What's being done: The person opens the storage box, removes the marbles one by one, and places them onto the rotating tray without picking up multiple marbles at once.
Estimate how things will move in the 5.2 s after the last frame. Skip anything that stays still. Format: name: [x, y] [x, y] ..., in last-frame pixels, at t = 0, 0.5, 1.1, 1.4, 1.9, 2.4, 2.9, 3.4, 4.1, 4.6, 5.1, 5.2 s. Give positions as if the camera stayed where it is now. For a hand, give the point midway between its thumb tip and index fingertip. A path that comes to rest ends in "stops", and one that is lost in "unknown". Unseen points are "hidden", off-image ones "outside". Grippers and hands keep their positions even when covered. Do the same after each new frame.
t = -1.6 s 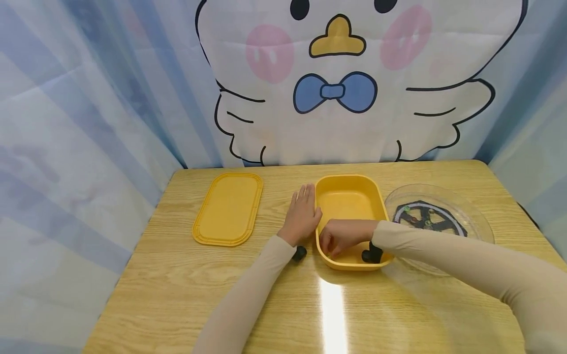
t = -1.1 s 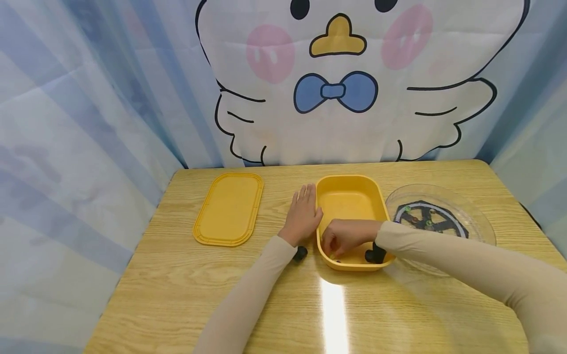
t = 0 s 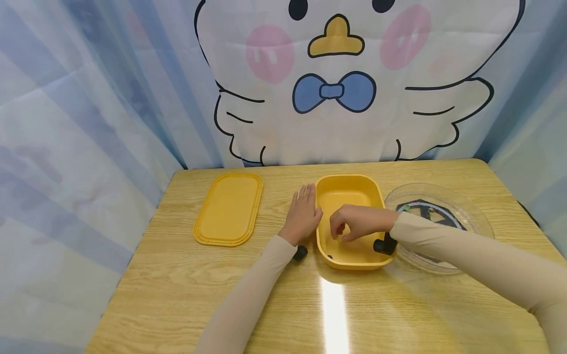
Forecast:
yellow-green glass marble: [340, 238] [373, 211] [437, 228] [439, 240] [430, 238] stops
right hand: [338, 240] [372, 216] [434, 229] [437, 242] [428, 239] [426, 237] [429, 229] [376, 219] [331, 246] [329, 254] [334, 260] [335, 261]

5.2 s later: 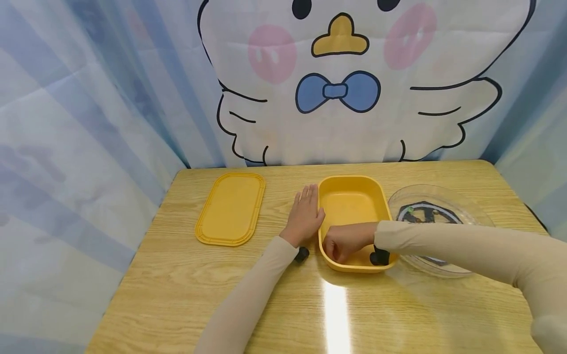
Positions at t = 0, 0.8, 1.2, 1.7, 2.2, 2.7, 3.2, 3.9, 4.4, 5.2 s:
blue glass marble: [335, 254] [341, 252] [346, 237] [385, 206] [439, 205] [457, 218] [455, 223] stops
right hand: [337, 263] [341, 252] [345, 238] [385, 210] [438, 207] [455, 218] [454, 222] [453, 223] [452, 225] [457, 212]

